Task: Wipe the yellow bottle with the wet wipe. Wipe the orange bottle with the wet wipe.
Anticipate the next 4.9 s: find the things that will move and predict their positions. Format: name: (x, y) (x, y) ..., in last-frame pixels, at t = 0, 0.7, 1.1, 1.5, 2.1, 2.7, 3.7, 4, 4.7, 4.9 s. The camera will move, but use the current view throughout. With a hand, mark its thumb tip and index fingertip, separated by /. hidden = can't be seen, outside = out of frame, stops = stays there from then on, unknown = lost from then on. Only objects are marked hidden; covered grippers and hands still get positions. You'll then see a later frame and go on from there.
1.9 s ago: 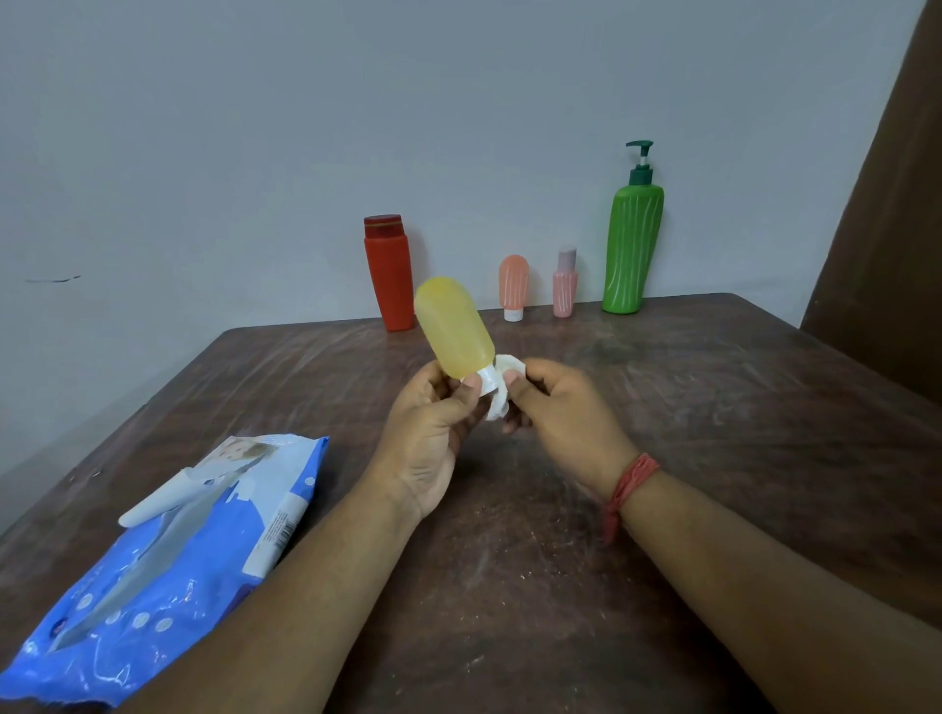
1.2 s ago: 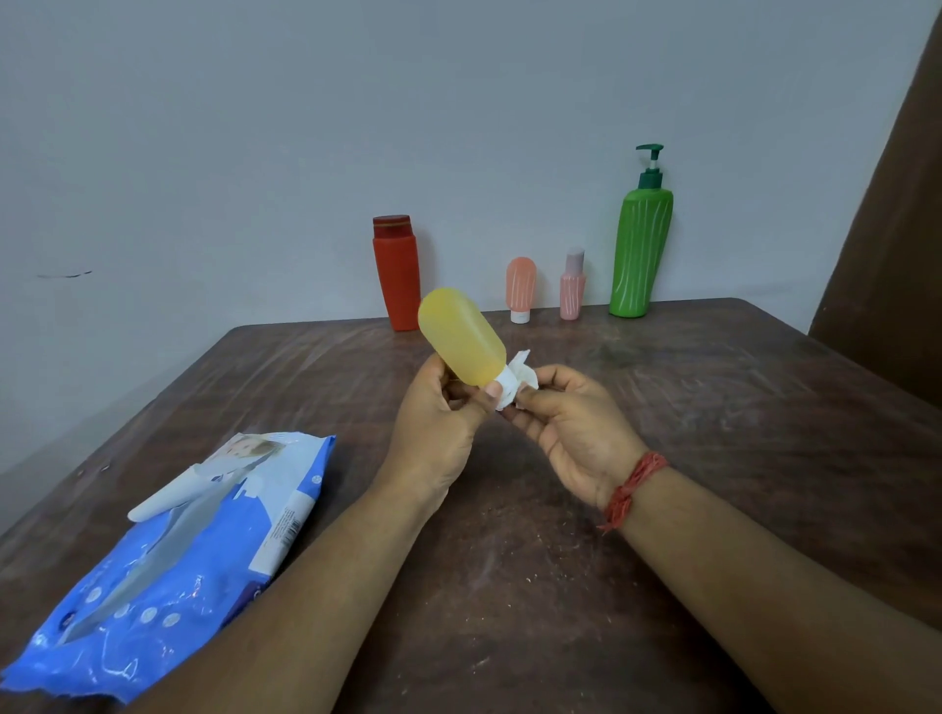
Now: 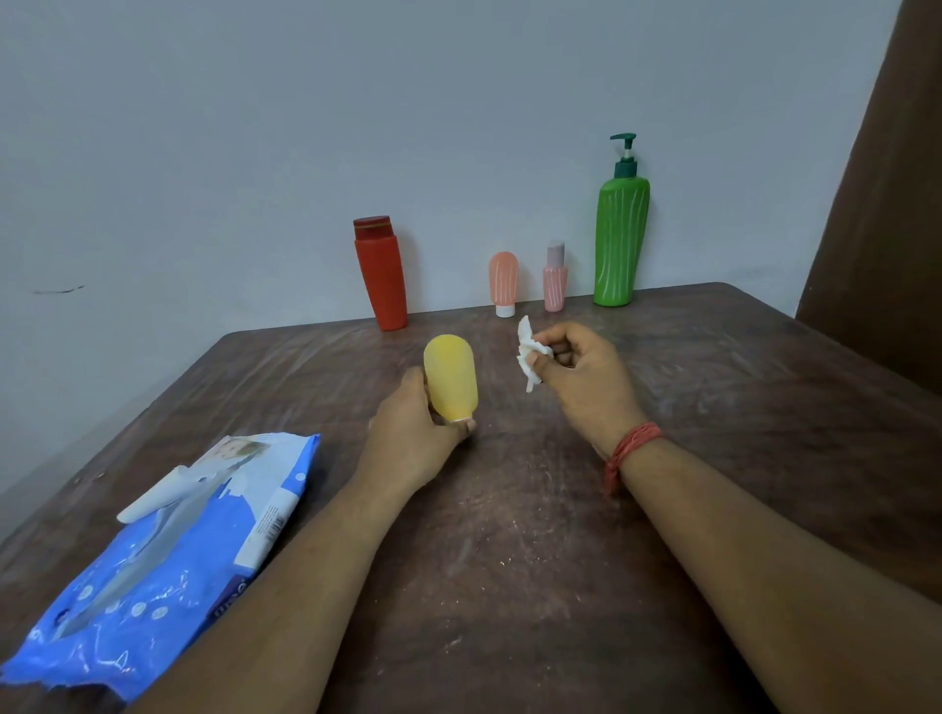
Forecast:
yellow squeeze bottle with white cap: (452, 380) (463, 311) (454, 288) stops
peach-orange squeeze bottle with white cap: (503, 283) (503, 283) (503, 283) (503, 283) (514, 285) (491, 333) (452, 393) (464, 382) stops
crumpled white wet wipe: (528, 352) (578, 322) (579, 319) (575, 324) (574, 325) (566, 326) (476, 380) (507, 356) (490, 356) (496, 363)
left hand: (474, 421)/(440, 386) (475, 342)/(441, 327) (464, 316)/(435, 305) (463, 315)/(430, 302) (510, 281)/(507, 242) (492, 308)/(501, 286) (449, 385)/(443, 364) (461, 374)/(452, 359) (454, 364)/(464, 343) (461, 366)/(471, 348)
right hand: (526, 353)/(530, 348) (575, 321)/(581, 313) (576, 320)/(581, 312) (572, 326)/(576, 317) (571, 328)/(574, 319) (564, 328)/(569, 318) (480, 385)/(475, 376) (509, 359)/(505, 345) (501, 365)/(488, 339) (504, 367)/(495, 354)

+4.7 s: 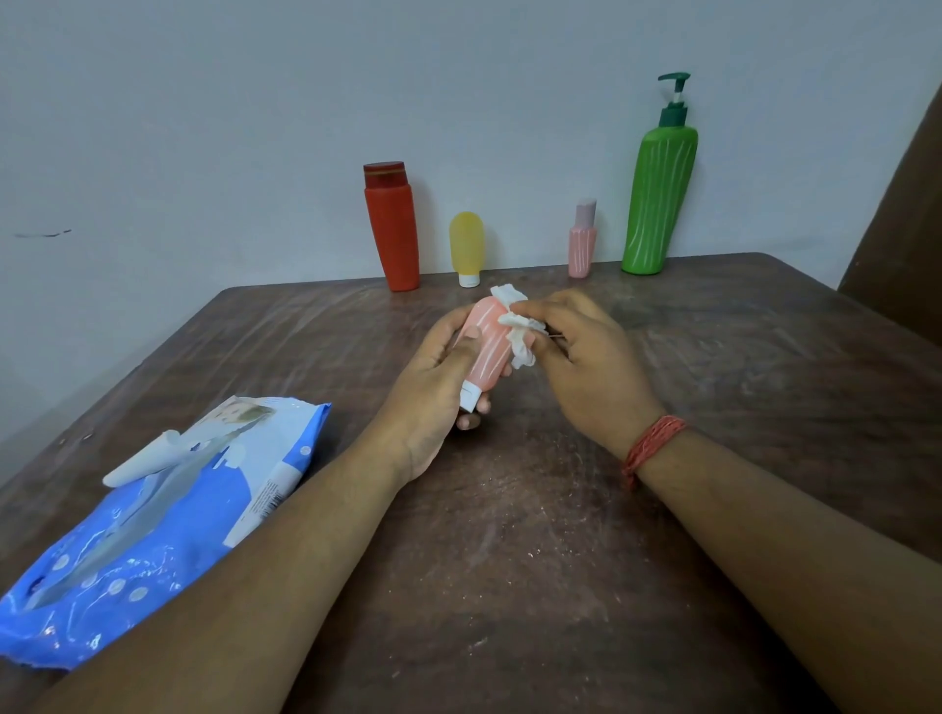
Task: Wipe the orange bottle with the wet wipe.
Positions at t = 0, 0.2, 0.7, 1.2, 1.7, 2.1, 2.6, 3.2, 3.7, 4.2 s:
peach-orange squeeze bottle with white cap: (487, 349) (491, 355) (482, 353) (485, 355) (492, 355) (509, 363) (505, 361) (502, 362) (510, 364) (499, 362)
crumpled white wet wipe: (517, 322) (522, 330) (501, 347) (511, 331) (503, 327) (521, 318) (513, 320) (511, 328) (522, 321) (513, 328)
left hand: (476, 329)/(487, 306) (485, 332)/(495, 312) (473, 330)/(494, 317) (472, 331)/(495, 319) (519, 359)/(496, 353) (520, 402)/(500, 362) (519, 400)/(500, 356) (514, 400)/(497, 360) (520, 404)/(501, 366) (517, 395)/(496, 356)
right hand: (529, 333)/(515, 303) (532, 335)/(522, 320) (515, 356)/(511, 346) (526, 348)/(522, 334) (534, 350)/(515, 332) (552, 334)/(530, 310) (547, 334)/(525, 317) (541, 346)/(517, 328) (550, 333)/(521, 314) (545, 344)/(517, 322)

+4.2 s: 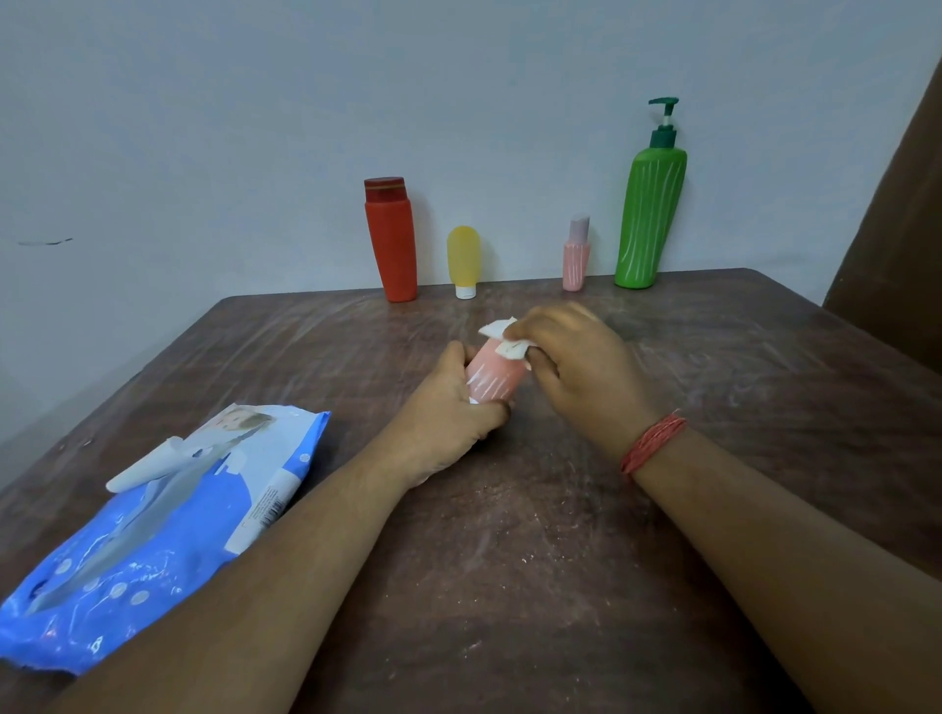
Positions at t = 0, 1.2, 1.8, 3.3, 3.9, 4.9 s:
peach-orange squeeze bottle with white cap: (495, 372) (495, 379) (500, 374) (490, 370) (477, 351) (473, 350)
crumpled white wet wipe: (508, 340) (507, 353) (522, 343) (484, 373) (499, 356) (472, 407)
left hand: (512, 405)/(492, 367) (510, 409)/(493, 377) (514, 409)/(496, 374) (505, 408)/(488, 375) (437, 314)/(487, 343) (434, 321)/(490, 347)
right hand: (539, 356)/(512, 334) (527, 363)/(509, 349) (538, 353)/(517, 337) (518, 372)/(496, 360) (514, 359)/(500, 345) (503, 394)/(479, 386)

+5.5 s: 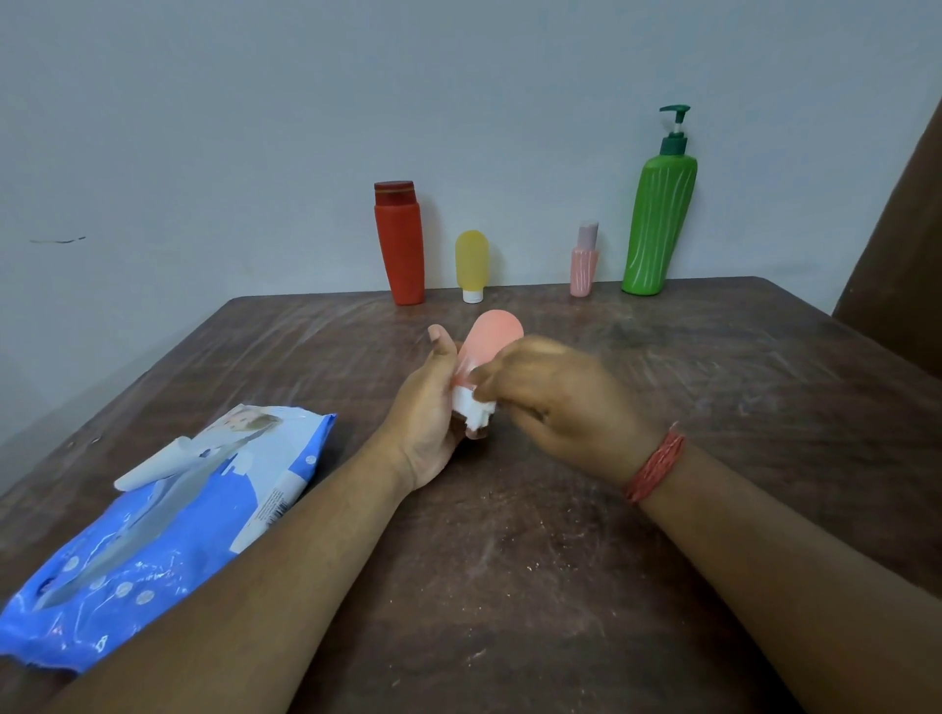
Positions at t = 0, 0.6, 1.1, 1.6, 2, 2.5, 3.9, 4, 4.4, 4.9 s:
peach-orange squeeze bottle with white cap: (483, 355) (500, 360) (505, 348) (510, 365) (505, 371) (519, 376) (517, 380) (514, 380) (512, 379) (509, 367)
crumpled white wet wipe: (478, 411) (525, 369) (517, 379) (526, 369) (513, 377) (539, 366) (534, 368) (509, 385) (522, 377) (519, 368)
left hand: (442, 322)/(497, 355) (477, 339)/(501, 357) (516, 390)/(517, 346) (520, 392)/(515, 374) (519, 389)/(519, 378) (518, 397)/(521, 372) (516, 400)/(517, 376) (516, 400)/(520, 375) (514, 396)/(516, 377) (515, 384)/(518, 368)
right hand: (512, 396)/(482, 395) (550, 364)/(524, 358) (540, 370)/(518, 360) (551, 357)/(531, 341) (535, 378)/(508, 369) (556, 360)/(536, 357) (545, 368)/(527, 357) (528, 386)/(506, 374) (539, 375)/(516, 365) (536, 368)/(513, 357)

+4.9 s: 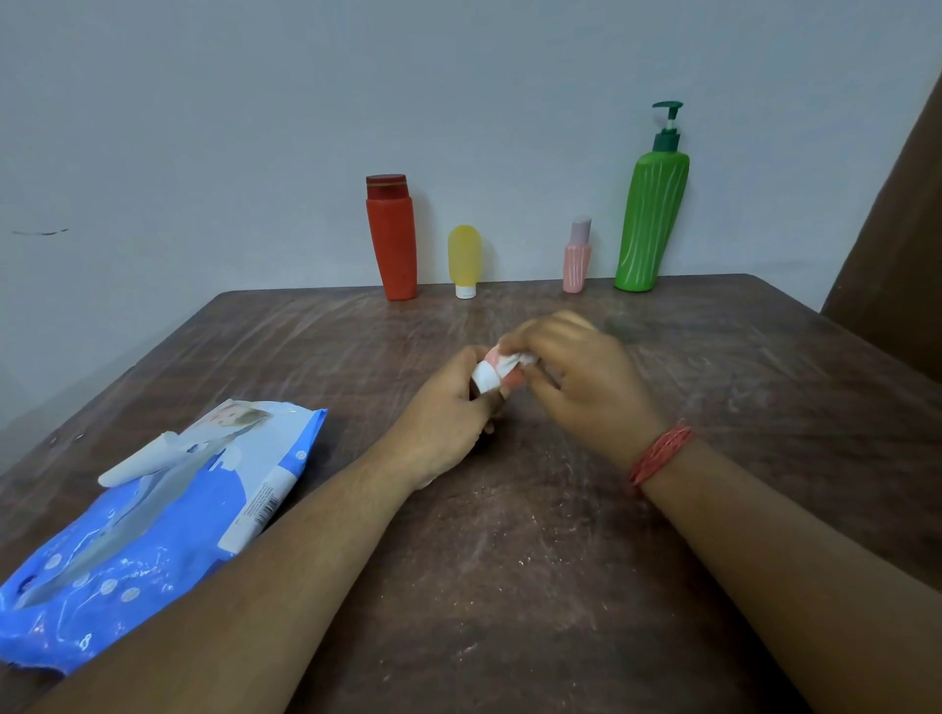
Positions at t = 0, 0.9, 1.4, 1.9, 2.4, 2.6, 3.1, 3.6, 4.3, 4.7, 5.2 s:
peach-orange squeeze bottle with white cap: (502, 362) (498, 367) (506, 356) (516, 346) (514, 334) (509, 326) (509, 328) (513, 333) (526, 344) (531, 369) (519, 334)
crumpled white wet wipe: (512, 364) (505, 376) (521, 357) (545, 344) (542, 337) (534, 344) (512, 370) (558, 331) (570, 331) (552, 346) (578, 316)
left hand: (508, 379)/(511, 363) (507, 375)/(512, 359) (504, 375)/(511, 360) (506, 368)/(515, 358) (499, 356)/(511, 349) (490, 348)/(504, 350) (494, 346)/(507, 354) (490, 349)/(504, 354) (505, 366)/(514, 356) (513, 390)/(513, 372) (486, 354)/(501, 350)
right hand: (529, 364)/(505, 352) (526, 377)/(495, 364) (548, 357)/(516, 345) (565, 343)/(539, 327) (558, 336)/(538, 319) (548, 344)/(528, 325) (533, 368)/(510, 350) (573, 333)/(556, 314) (588, 326)/(569, 311) (564, 340)/(543, 336) (575, 305)/(578, 295)

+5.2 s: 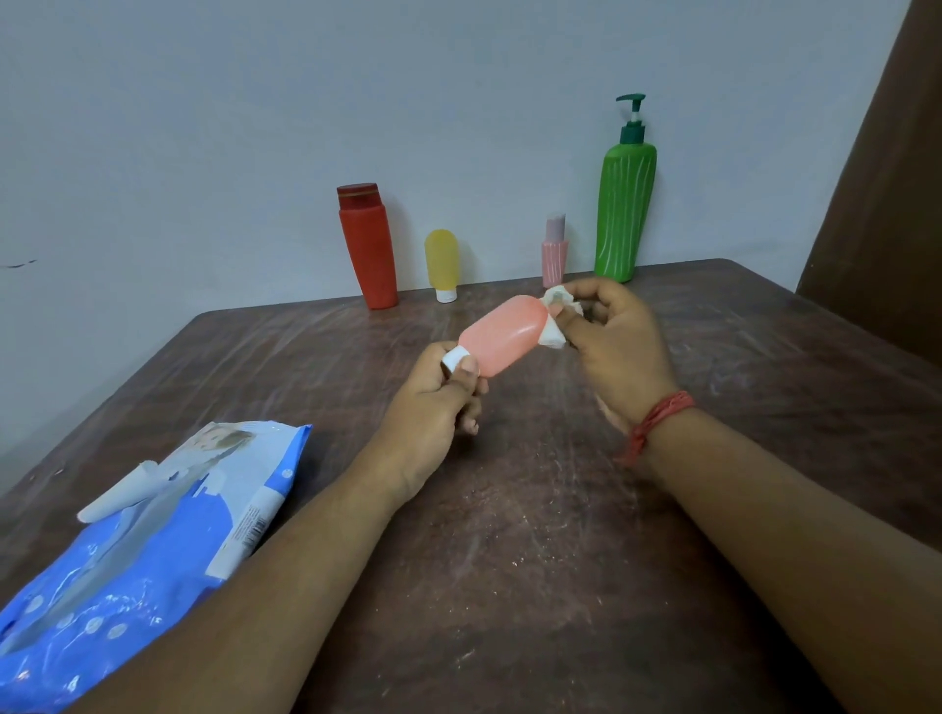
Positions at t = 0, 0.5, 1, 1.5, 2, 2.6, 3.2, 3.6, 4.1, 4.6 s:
peach-orange squeeze bottle with white cap: (499, 336) (460, 318) (489, 326) (503, 345) (503, 343) (496, 338) (483, 335) (484, 338) (471, 326) (470, 322)
crumpled white wet wipe: (556, 314) (495, 346) (499, 350) (519, 339) (538, 322) (545, 312) (510, 343) (505, 349) (474, 375) (504, 341)
left hand: (468, 357)/(482, 353) (483, 371)/(503, 350) (470, 351)/(504, 356) (477, 355)/(513, 367) (473, 353)/(507, 371) (459, 349)/(509, 377) (452, 346)/(500, 367) (454, 346)/(504, 370) (457, 339)/(499, 367) (461, 348)/(485, 349)
right hand: (552, 303)/(555, 293) (487, 338)/(490, 329) (509, 346)/(494, 332) (533, 332)/(514, 320) (547, 312)/(528, 298) (558, 308)/(540, 286) (528, 339)/(504, 320) (523, 344)/(498, 328) (494, 370)/(473, 359) (505, 345)/(495, 318)

